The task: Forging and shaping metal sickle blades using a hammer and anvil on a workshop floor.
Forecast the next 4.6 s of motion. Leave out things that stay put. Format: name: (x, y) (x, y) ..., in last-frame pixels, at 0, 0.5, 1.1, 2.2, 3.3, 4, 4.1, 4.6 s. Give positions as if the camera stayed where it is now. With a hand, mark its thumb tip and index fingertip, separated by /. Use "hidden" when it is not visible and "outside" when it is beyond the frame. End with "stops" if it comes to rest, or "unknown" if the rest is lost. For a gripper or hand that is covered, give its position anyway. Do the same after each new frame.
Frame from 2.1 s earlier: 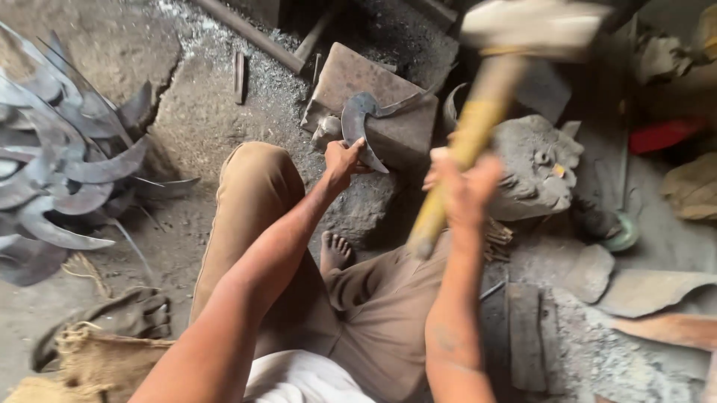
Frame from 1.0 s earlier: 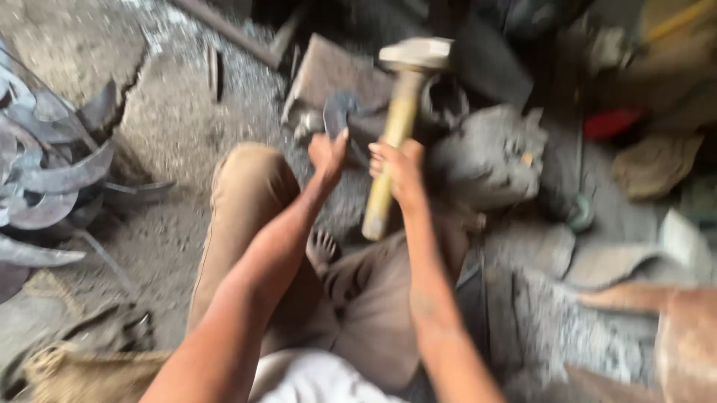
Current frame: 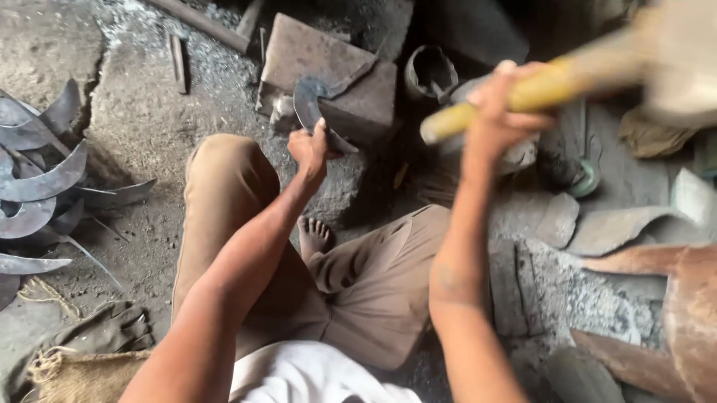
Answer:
hammer with yellow handle: (583, 74) (395, 138) (407, 136) (408, 142) (431, 109) (388, 116) (386, 120) (374, 143)
curved metal sickle blade: (308, 95) (313, 88) (365, 139) (339, 127) (292, 149) (273, 136) (271, 135) (268, 145)
left hand: (323, 119)/(318, 133) (320, 121)/(316, 122) (351, 149)/(371, 129) (334, 141)/(337, 121) (289, 167)/(288, 169) (248, 126)/(280, 129) (245, 125)/(281, 122) (254, 145)/(270, 140)
right hand: (464, 80)/(478, 83) (385, 159)/(395, 157) (390, 157)/(404, 154) (390, 161)/(397, 162) (408, 124)/(421, 129) (373, 131)/(381, 137) (369, 134)/(377, 137) (471, 152)/(470, 165)

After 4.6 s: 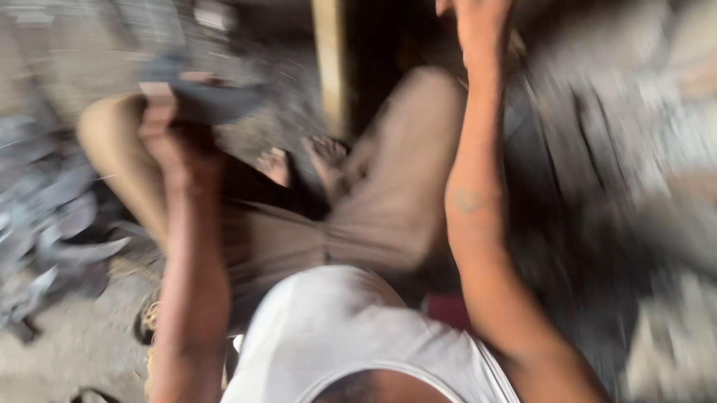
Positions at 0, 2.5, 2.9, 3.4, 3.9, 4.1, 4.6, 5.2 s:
curved metal sickle blade: (190, 98) hidden (145, 182) (303, 225) (324, 253) (321, 249) (346, 252) (197, 116)
wooden sickle handle: hidden hidden (490, 157) (599, 151) (599, 129) (596, 130) (577, 128) outside
right hand: outside/(450, 12) (424, 161)/(428, 157) (478, 153)/(485, 148) (671, 119)/(651, 118) (682, 87)/(654, 101) (677, 88)/(651, 102) (669, 72)/(631, 89) outside

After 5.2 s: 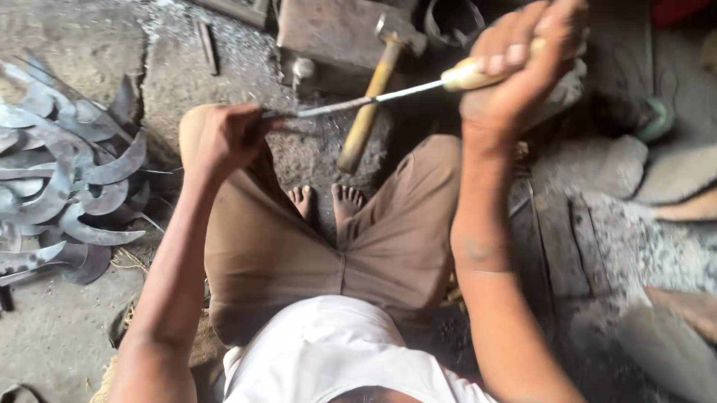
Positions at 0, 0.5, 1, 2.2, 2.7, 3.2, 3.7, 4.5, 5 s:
hammer with yellow handle: (378, 84) (378, 84) (389, 90) (516, 56) (492, 82) (429, 118) (407, 109) (430, 138) (536, 248)
curved metal sickle blade: (274, 115) (325, 46) outside hidden hidden hidden hidden hidden (318, 156)
wooden sickle handle: (493, 67) outside outside (372, 38) (368, 53) (362, 49) (358, 55) (348, 60) (340, 16)
left hand: (277, 126)/(271, 128) (387, 11)/outside outside (399, 63)/(377, 68) (391, 76)/(370, 77) (384, 73)/(368, 77) (382, 75)/(374, 73) (378, 74)/(359, 80) (348, 4)/(359, 5)
right hand: (573, 13)/(535, 44) (346, 72)/(366, 49) (398, 52)/(386, 58) (473, 32)/(481, 15) (467, 52)/(474, 44) (405, 97)/(417, 90) (391, 86)/(406, 77) (405, 123)/(420, 120) (496, 225)/(516, 219)

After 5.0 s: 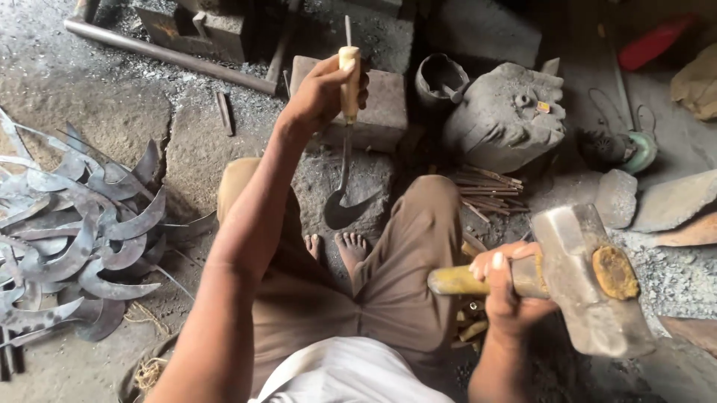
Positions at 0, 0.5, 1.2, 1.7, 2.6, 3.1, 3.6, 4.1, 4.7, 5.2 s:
hammer with yellow handle: (538, 278) (559, 284) (488, 256) (506, 230) (577, 186) (415, 129) (468, 132) (501, 111) (497, 129) (400, 133)
curved metal sickle blade: (338, 207) (362, 220) (349, 198) (349, 198) (349, 198) (349, 198) (345, 224) (328, 214) (348, 253) (338, 248)
wooden sickle handle: (350, 84) (351, 135) (351, 126) (351, 126) (351, 126) (351, 126) (352, 146) (395, 176) (358, 154) (358, 149)
short grooved metal bar: (225, 113) (225, 113) (228, 90) (267, 41) (356, 68) (341, 75) (191, 106) stops
left hand: (352, 66)/(362, 65) (360, 117)/(355, 127) (238, 102)/(215, 95) (276, 55)/(270, 48) (369, 90)/(363, 86) (339, 82)/(334, 77) (351, 153)/(345, 149) (390, 174)/(384, 174) (371, 155)/(352, 161) (365, 149)/(353, 160)
right hand: (498, 258)/(515, 251) (514, 264)/(534, 260) (516, 248)/(527, 243) (460, 234)/(473, 224) (585, 162)/(580, 165) (397, 138)/(405, 144) (435, 150)/(444, 152) (450, 128)/(458, 132) (453, 141)/(459, 147) (383, 145)/(391, 154)

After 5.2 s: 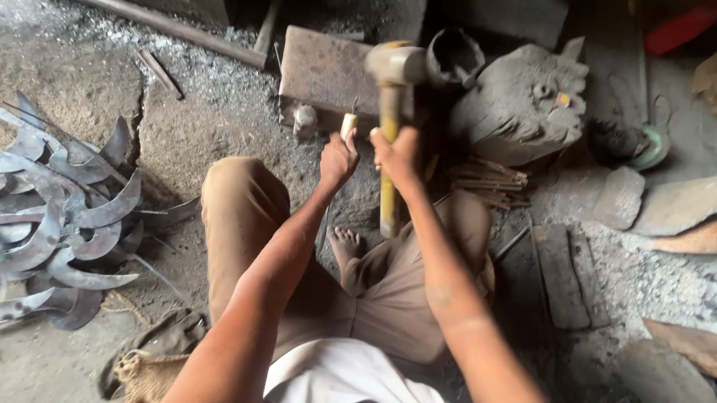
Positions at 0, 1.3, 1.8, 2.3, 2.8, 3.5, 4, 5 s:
hammer with yellow handle: (391, 118) (399, 102) (378, 116) (503, 84) (422, 173) (408, 177) (546, 98) (381, 115)
curved metal sickle blade: (322, 237) (320, 209) (323, 210) hidden hidden hidden (328, 232) (314, 213)
wooden sickle handle: (346, 132) (346, 100) (340, 102) (330, 115) (341, 115) (325, 111) (350, 122) (345, 107)
left hand: (353, 132)/(340, 142) (350, 100)/(338, 113) (345, 102)/(336, 115) (360, 108)/(353, 114) (366, 116)/(367, 113) (358, 114)/(351, 119) (356, 118)/(355, 139) (345, 113)/(345, 139)
right hand: (372, 129)/(380, 140) (378, 120)/(391, 124) (368, 125)/(380, 121) (451, 100)/(459, 96) (397, 183)/(409, 174) (380, 189)/(390, 183) (571, 104)/(509, 108) (366, 103)/(377, 118)

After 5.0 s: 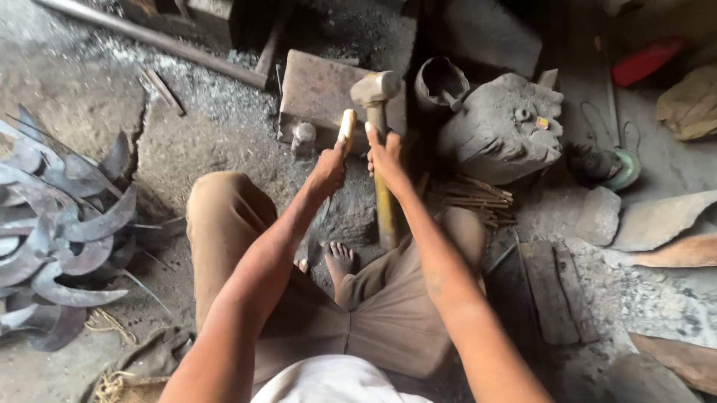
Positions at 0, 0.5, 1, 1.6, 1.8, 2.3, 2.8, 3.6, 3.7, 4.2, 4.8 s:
hammer with yellow handle: (379, 140) (396, 159) (390, 144) (388, 134) (413, 117) (363, 113) (374, 114) (381, 149) (383, 146) (538, 59) (453, 65)
curved metal sickle blade: (314, 235) (304, 195) (360, 111) (347, 99) (348, 83) (331, 67) (347, 75) (344, 104) (348, 104) (345, 96) (336, 105)
wooden sickle handle: (345, 132) (308, 101) (282, 127) (323, 193) (339, 176) (326, 163) (325, 149) (325, 179) (333, 183) (330, 188) (343, 202)
left hand: (343, 137)/(342, 162) (318, 115)/(320, 128) (312, 135)/(297, 106) (330, 166)/(332, 176) (338, 153)/(339, 161) (329, 147)/(332, 166) (331, 131)/(333, 153) (338, 183)/(320, 173) (343, 178)/(327, 173) (345, 156)/(345, 177) (346, 162)/(350, 184)
right hand: (365, 128)/(374, 143) (385, 137)/(391, 155) (378, 138)/(384, 147) (380, 128)/(386, 145) (414, 115)/(405, 132) (355, 120)/(370, 126) (367, 122)/(371, 135) (369, 164)/(378, 163) (368, 161)/(378, 160) (455, 87)/(488, 67) (399, 100)/(407, 98)

